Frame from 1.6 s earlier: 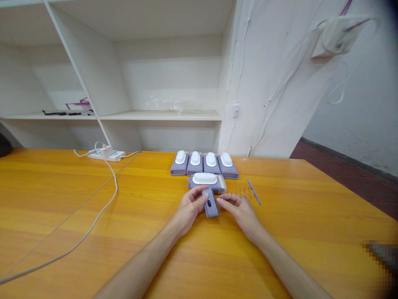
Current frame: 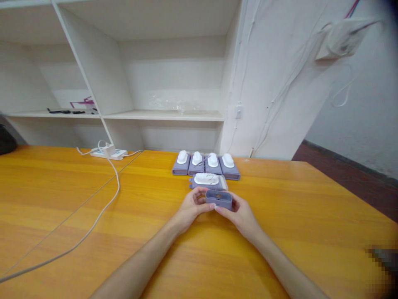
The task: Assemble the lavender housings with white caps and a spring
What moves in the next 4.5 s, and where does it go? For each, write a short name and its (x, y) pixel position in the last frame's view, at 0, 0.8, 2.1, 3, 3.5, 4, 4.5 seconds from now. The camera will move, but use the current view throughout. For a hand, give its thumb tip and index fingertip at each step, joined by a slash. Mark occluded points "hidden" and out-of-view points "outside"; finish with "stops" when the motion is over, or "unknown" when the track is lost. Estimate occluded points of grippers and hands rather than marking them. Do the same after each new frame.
small lavender end cover: (219, 199) (219, 198) (225, 195) (234, 195) stops
metal spring with lavender plate: (210, 177) (223, 176) (227, 175) (231, 171) stops
lavender housing with white cap: (208, 182) (208, 182) (209, 185) (210, 198) (207, 202) (207, 205) (197, 200)
left hand: (215, 207)/(210, 193) (216, 206)/(212, 191) (205, 196)/(205, 188) (219, 218)/(218, 200) (220, 212)/(208, 194) (217, 225)/(214, 194) (212, 207)/(198, 186)
right hand: (217, 208)/(217, 195) (218, 205)/(217, 194) (224, 199)/(224, 192) (232, 195)/(234, 194) stops

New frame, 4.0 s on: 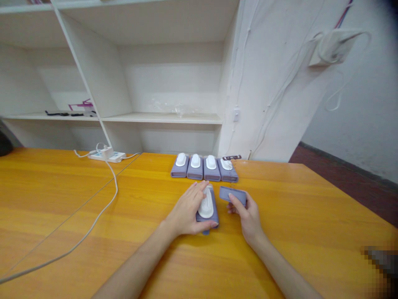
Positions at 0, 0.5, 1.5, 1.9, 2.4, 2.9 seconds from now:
small lavender end cover: (233, 196) (232, 197) (249, 197) (248, 197) (244, 197) (241, 198)
metal spring with lavender plate: (232, 173) (233, 173) (225, 192) (222, 192) (219, 192) (218, 195)
lavender housing with white cap: (206, 208) (196, 202) (183, 197) stops
left hand: (215, 227)/(212, 196) (211, 210)/(196, 188) (203, 213)/(195, 187) (200, 204)/(192, 186) (201, 203)/(191, 184) (202, 207)/(192, 185)
right hand: (231, 196)/(233, 196) (231, 196)/(232, 197) (250, 190)/(247, 191) (249, 190)/(247, 196) (247, 190)/(245, 198) (242, 191)/(238, 192)

